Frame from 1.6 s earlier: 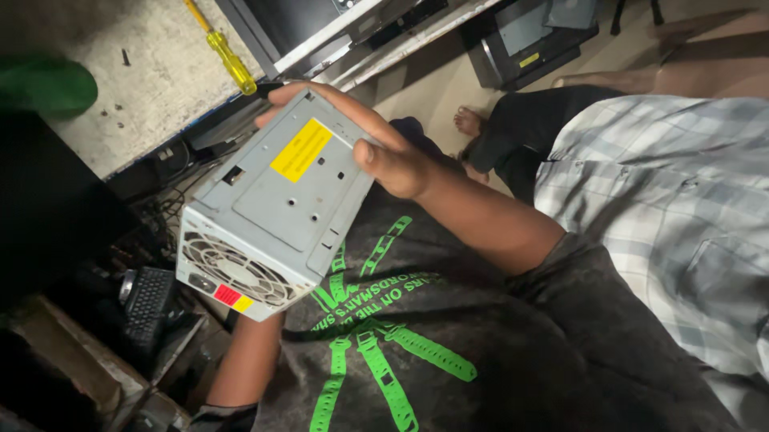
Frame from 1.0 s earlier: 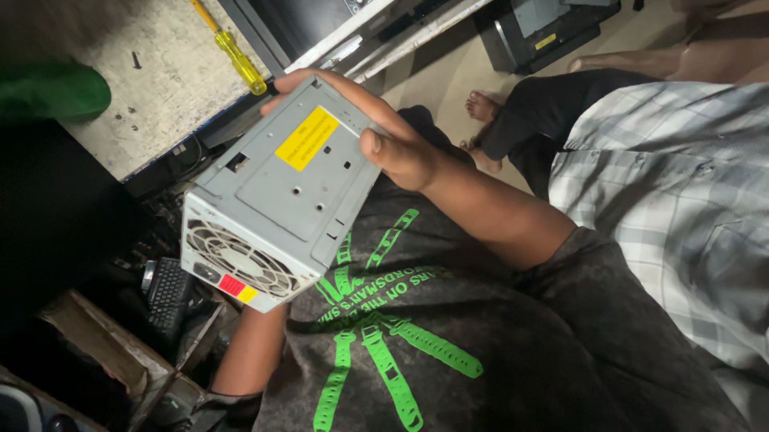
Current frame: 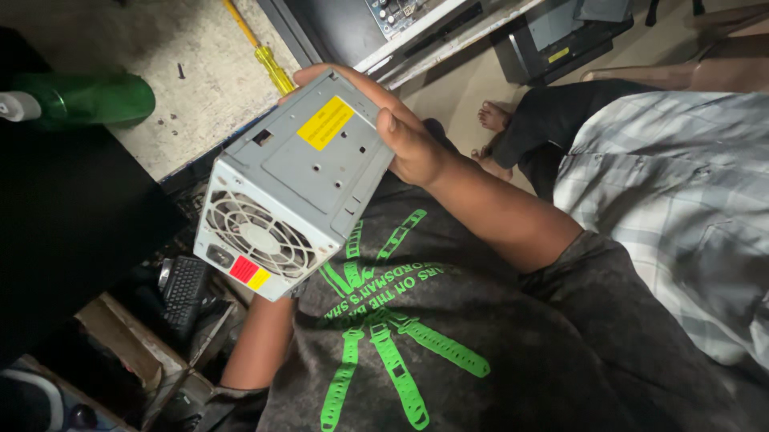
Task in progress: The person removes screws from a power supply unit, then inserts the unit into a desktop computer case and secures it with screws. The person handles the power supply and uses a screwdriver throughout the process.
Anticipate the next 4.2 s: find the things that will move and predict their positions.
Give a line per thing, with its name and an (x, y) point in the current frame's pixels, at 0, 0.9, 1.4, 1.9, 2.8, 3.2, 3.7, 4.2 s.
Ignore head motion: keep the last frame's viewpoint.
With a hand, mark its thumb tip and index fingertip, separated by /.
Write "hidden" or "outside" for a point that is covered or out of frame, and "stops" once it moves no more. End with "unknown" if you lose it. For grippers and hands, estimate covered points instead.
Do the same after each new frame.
grey power supply unit: (296, 184) (278, 168) (182, 127) (176, 107) (154, 52) (143, 42) (197, 59) (284, 103)
left hand: (337, 217)/(319, 187) (340, 187)/(314, 158) (283, 193)/(251, 153) (264, 211)/(242, 139) (280, 156)/(271, 117) (264, 169)/(264, 118) (272, 179)/(222, 129) (339, 260)/(218, 166)
right hand: (385, 120)/(305, 79) (319, 39)/(258, 54) (266, 60)/(213, 55) (291, 90)/(236, 38) (227, 214)/(232, 69) (242, 169)/(229, 29) (265, 128)/(270, 19) (374, 135)/(284, 40)

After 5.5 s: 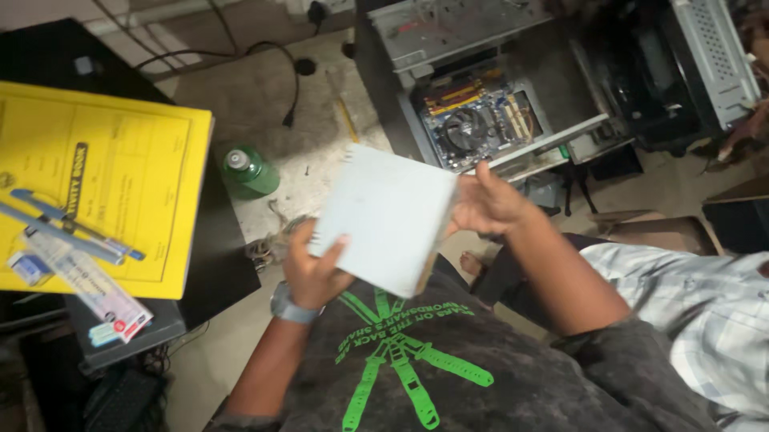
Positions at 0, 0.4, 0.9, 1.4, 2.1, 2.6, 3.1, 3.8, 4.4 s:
grey power supply unit: (384, 218) (440, 228) (522, 156) (520, 123) (518, 87) (423, 104) (421, 118) (421, 135) (425, 140)
left hand: (357, 256)/(342, 236) (380, 251)/(408, 266) (371, 240)/(363, 222) (408, 176)/(403, 155) (449, 164)/(451, 154) (407, 166)/(387, 124) (425, 180)/(391, 92) (415, 179)/(406, 115) (432, 178)/(411, 124)
right hand: (489, 160)/(419, 186) (479, 223)/(449, 177) (566, 214)/(603, 112) unknown

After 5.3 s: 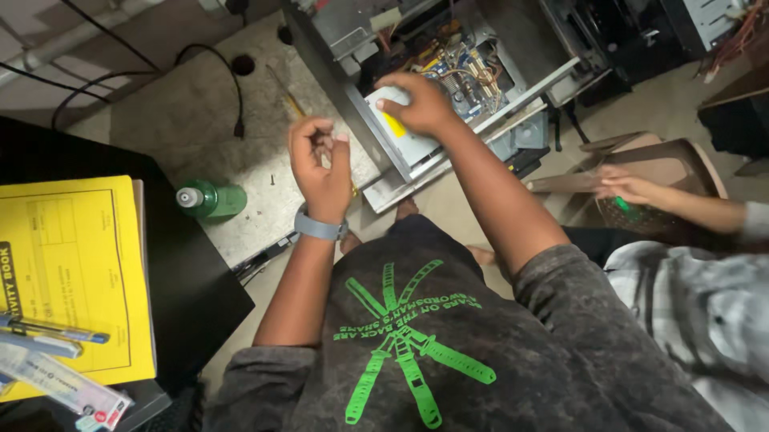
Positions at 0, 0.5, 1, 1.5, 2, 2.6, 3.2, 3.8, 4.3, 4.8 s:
grey power supply unit: (400, 126) (399, 134) (391, 152) (387, 159) (381, 161) (390, 162) (385, 166) (383, 170) (389, 168) (394, 163)
left hand: (339, 138)/(328, 127) (388, 145)/(361, 120) (380, 147)/(353, 120) (379, 146)/(355, 121) (384, 138)/(365, 109) (391, 127)/(385, 106) (400, 127)/(385, 113) (396, 127)/(382, 111) (394, 127)/(380, 104) (377, 119)/(356, 97)
right hand: (380, 105)/(381, 85) (387, 103)/(384, 92) (381, 95)/(397, 114) (387, 107)/(390, 111) (395, 124)/(396, 91) (398, 126)/(392, 99) (417, 67)/(415, 76) (369, 105)/(386, 97) (406, 65)/(422, 69) (383, 121)/(387, 100)

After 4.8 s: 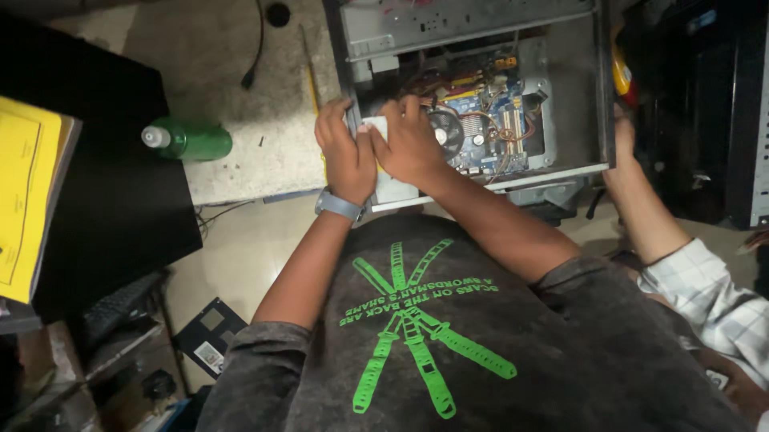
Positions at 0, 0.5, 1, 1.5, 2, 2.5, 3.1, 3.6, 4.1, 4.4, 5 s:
grey power supply unit: (389, 168) (367, 152) (334, 162) (338, 164) (346, 161) (464, 123) stops
long yellow screwdriver: (315, 90) (315, 90) (315, 90) (315, 90) (315, 90) (315, 90) (315, 90) (383, 66) (395, 88) (385, 150) (402, 181)
left hand: (363, 130)/(349, 101) (329, 191)/(334, 184) (379, 216)/(386, 201) (363, 229)/(366, 215) (320, 204)/(314, 182) (310, 192)/(315, 187) (303, 184)/(306, 182) (311, 198)/(309, 192) (309, 167)/(300, 155) (301, 168)/(299, 153) (329, 156)/(331, 147)
right hand: (373, 131)/(386, 112) (357, 121)/(365, 107) (313, 106)/(338, 119) (318, 109)/(343, 121) (333, 108)/(348, 123) (354, 105)/(357, 101) (391, 175)/(400, 151) (378, 142)/(388, 119) (391, 128)/(399, 128) (403, 202)/(408, 193) (430, 246)/(435, 234)

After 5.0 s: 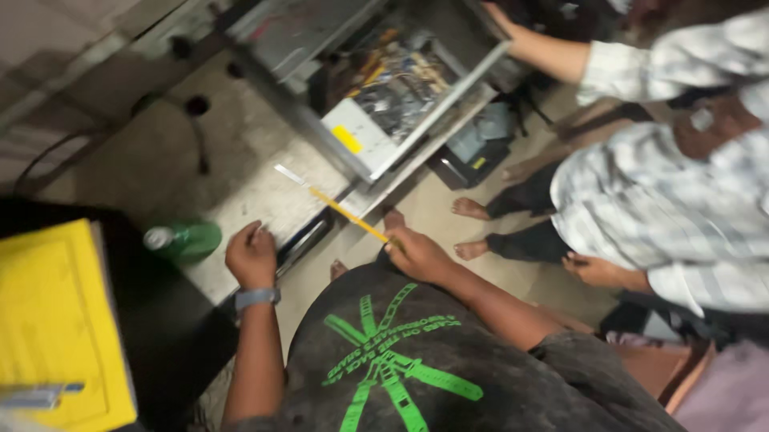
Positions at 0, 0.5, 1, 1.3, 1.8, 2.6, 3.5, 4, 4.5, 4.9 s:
grey power supply unit: (361, 139) (361, 139) (361, 139) (361, 139) (361, 139) (361, 139) (361, 139) (293, 124) (237, 119) (237, 120)
long yellow screwdriver: (346, 212) (353, 223) (369, 227) (360, 231) (360, 234) (361, 238) (372, 246) (376, 241) (359, 198) (342, 193)
small screw: hidden hidden (290, 175) (278, 188) (273, 192) (274, 199) (291, 192) (317, 173) (306, 138) (280, 146)
left hand: (261, 231)/(258, 223) (272, 211)/(276, 204) (276, 186)/(282, 172) (273, 192)/(277, 178) (268, 196)/(273, 189) (267, 201)/(271, 196) (294, 204)/(305, 191) (285, 122)/(277, 103) (244, 96)/(202, 66) (236, 88)/(200, 62)
right hand: (389, 250)/(387, 237) (396, 262)/(395, 247) (416, 272)/(415, 258) (412, 273)/(410, 258) (411, 274)/(408, 261) (417, 274)/(410, 270) (411, 275)/(405, 287) (410, 275)/(401, 283) (399, 232)/(392, 240) (388, 218)/(383, 226)

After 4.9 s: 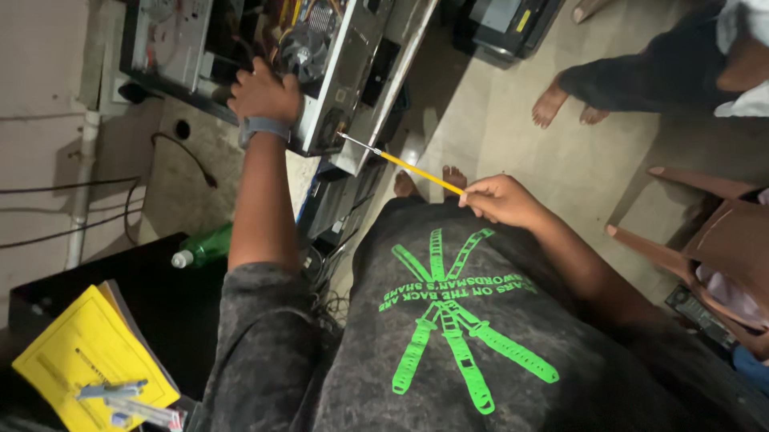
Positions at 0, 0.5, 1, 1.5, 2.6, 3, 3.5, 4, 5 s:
grey power supply unit: (292, 118) (296, 127) (303, 134) (309, 136) (371, 135) (371, 135) (371, 135) (380, 139) (374, 149)
long yellow screwdriver: (416, 170) (412, 176) (416, 177) (415, 167) (329, 168) (325, 157) (314, 170) stops
left hand: (290, 79)/(255, 60) (284, 91)/(250, 75) (286, 99)/(253, 87) (296, 97)/(268, 82) (321, 155)/(319, 152) (318, 141)/(313, 144) (308, 145)/(282, 132) (364, 116)/(349, 95) (355, 125)/(341, 100)
right hand: (467, 200)/(463, 208) (462, 196)/(459, 205) (459, 204)/(466, 213) (459, 206)/(465, 213) (444, 219)/(446, 197) (462, 208)/(464, 197) (421, 163)/(415, 155) (403, 184)/(396, 174) (394, 175)/(391, 178)

